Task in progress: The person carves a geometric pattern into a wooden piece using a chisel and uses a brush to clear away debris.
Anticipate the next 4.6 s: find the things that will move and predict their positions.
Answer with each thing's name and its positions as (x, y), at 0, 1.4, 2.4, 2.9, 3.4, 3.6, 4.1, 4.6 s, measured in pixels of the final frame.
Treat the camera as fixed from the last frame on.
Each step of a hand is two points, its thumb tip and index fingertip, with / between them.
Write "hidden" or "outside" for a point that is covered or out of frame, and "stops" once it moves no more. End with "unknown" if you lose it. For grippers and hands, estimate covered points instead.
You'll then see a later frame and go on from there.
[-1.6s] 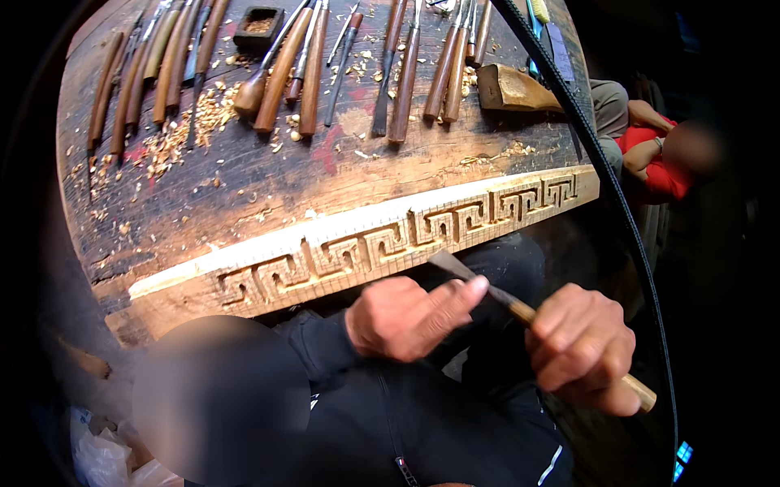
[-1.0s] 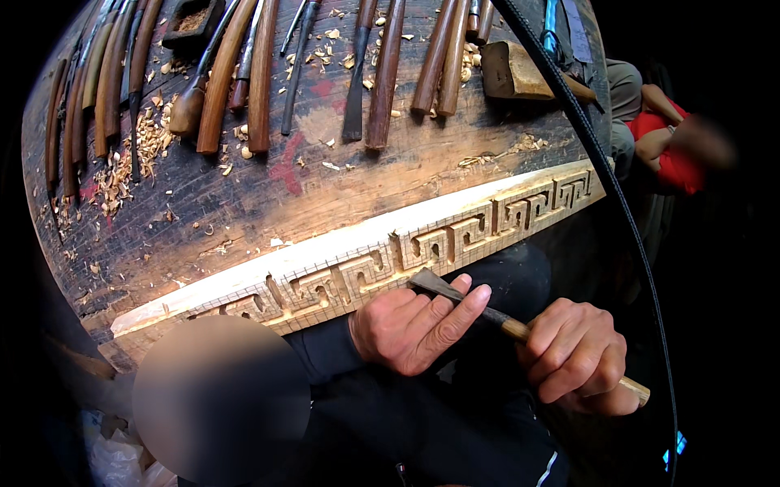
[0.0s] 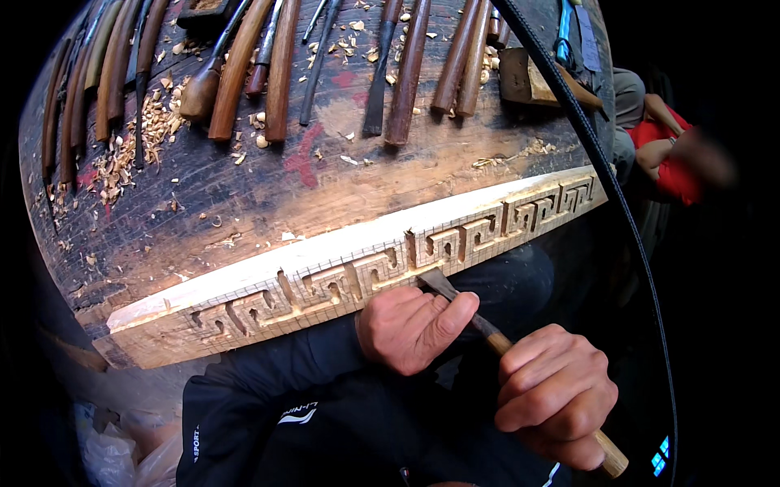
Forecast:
flat chisel with light wooden handle: (509, 353) (509, 343) (518, 354) (518, 360) (503, 362) (498, 356) (490, 355) (509, 365)
left hand: (450, 306)/(475, 292) (456, 312)/(479, 284) (459, 314)/(483, 292) (445, 319)/(479, 290) (436, 324)/(460, 299) (436, 325)/(459, 300) (446, 328)/(454, 297) (447, 325)/(472, 299)
right hand: (592, 457)/(540, 424) (598, 457)/(542, 413) (569, 466)/(541, 419) (610, 447)/(545, 414) (590, 476)/(534, 427) (591, 473)/(534, 427) (589, 460)/(522, 420) (581, 476)/(539, 432)

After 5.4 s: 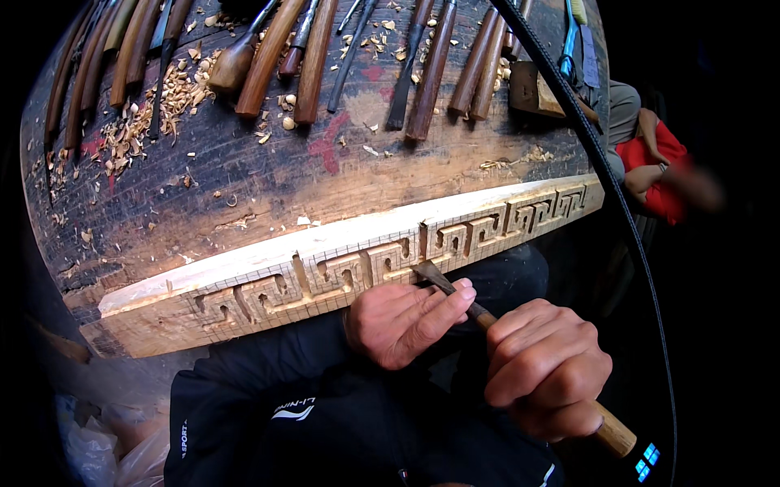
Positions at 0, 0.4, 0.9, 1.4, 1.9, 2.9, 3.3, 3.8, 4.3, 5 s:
flat chisel with light wooden handle: (507, 338) (490, 354) (516, 344) (508, 372) (554, 352) (548, 350) (557, 353) (545, 382) (535, 328) (509, 366)
left hand: (447, 313)/(466, 290) (448, 320)/(470, 295) (455, 314)/(483, 288) (454, 322)/(482, 301) (391, 356)/(398, 298) (408, 397)/(418, 224) (401, 385)/(405, 210) (399, 388)/(402, 210) (281, 354)/(293, 203) (263, 361)/(292, 226)
right hand: (603, 431)/(534, 400) (537, 470)/(494, 416) (588, 435)/(541, 404) outside/(505, 435) (643, 398)/(573, 375) (635, 350)/(557, 355) (640, 333)/(560, 352) (604, 395)/(535, 376) (639, 343)/(580, 353) (608, 401)/(530, 387)

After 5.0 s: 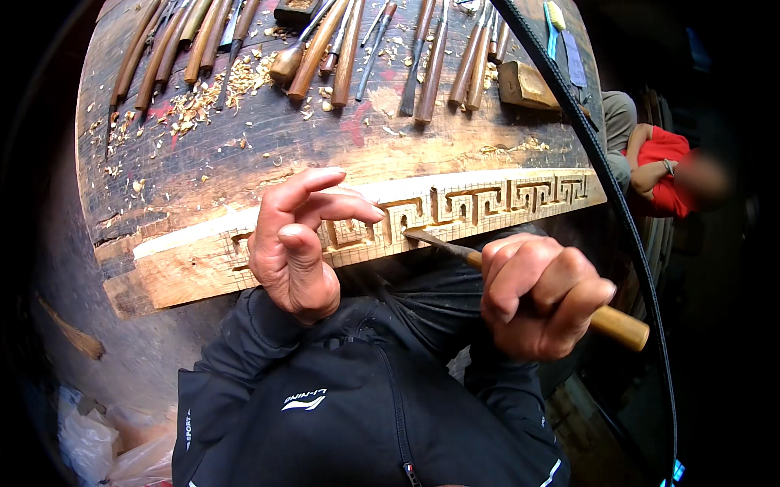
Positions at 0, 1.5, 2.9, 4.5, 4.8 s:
flat chisel with light wooden handle: (514, 278) (566, 255) (578, 282) (567, 306) (619, 237)
wooden plank carved with geometric pattern: (400, 212) (400, 212) (414, 203) (455, 196) (451, 202)
left hand: (292, 242)/(326, 166) (398, 245)/(405, 183) (263, 241)/(234, 214) (359, 211)/(330, 174) (301, 210)/(290, 198)
right hand: (622, 294)/(541, 308) (636, 291)/(593, 276) (634, 353)/(601, 327) (600, 395)/(556, 337) (681, 282)/(606, 217)

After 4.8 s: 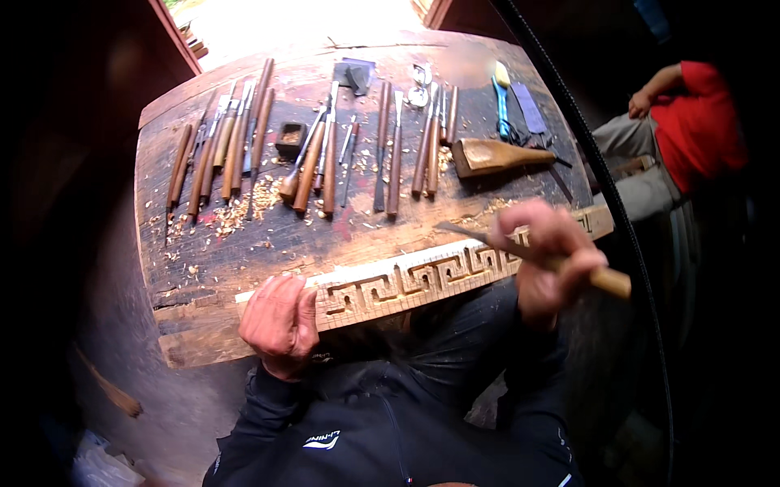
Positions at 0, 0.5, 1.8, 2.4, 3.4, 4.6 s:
flat chisel with light wooden handle: (534, 254) (344, 111) (361, 125) (383, 386) (477, 324) (460, 300)
wooden plank carved with geometric pattern: (429, 270) (406, 280) (480, 247) (488, 251) (410, 278) (410, 278)
left hand: (311, 288)/(302, 279) (301, 287)/(293, 282) (281, 280)/(278, 273) (353, 317)/(347, 301) (407, 352)/(424, 323) (363, 326)/(388, 266)
right hand: (612, 265)/(528, 243) (334, 80)/(324, 110) (330, 106)/(336, 134) (358, 410)/(378, 373) (582, 342)/(506, 345) (516, 279)/(465, 308)

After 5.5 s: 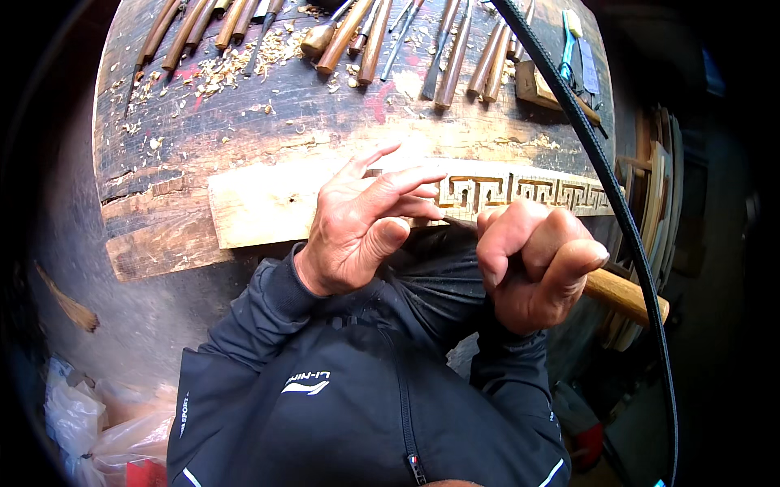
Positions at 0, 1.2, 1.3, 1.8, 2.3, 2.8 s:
flat chisel with light wooden handle: (544, 263) (537, 258) (550, 263) (547, 258) (541, 260) (506, 280)
left hand: (410, 238)/(435, 169) (385, 220)/(408, 147) (388, 226)/(414, 145) (402, 232)/(420, 143) (400, 216)/(423, 148) (398, 207)/(408, 136)
right hand: (603, 260)/(524, 273) (614, 289)/(533, 278) (651, 311)/(572, 298) (625, 256)/(541, 270) (604, 252)/(520, 268) (550, 277)/(486, 277)

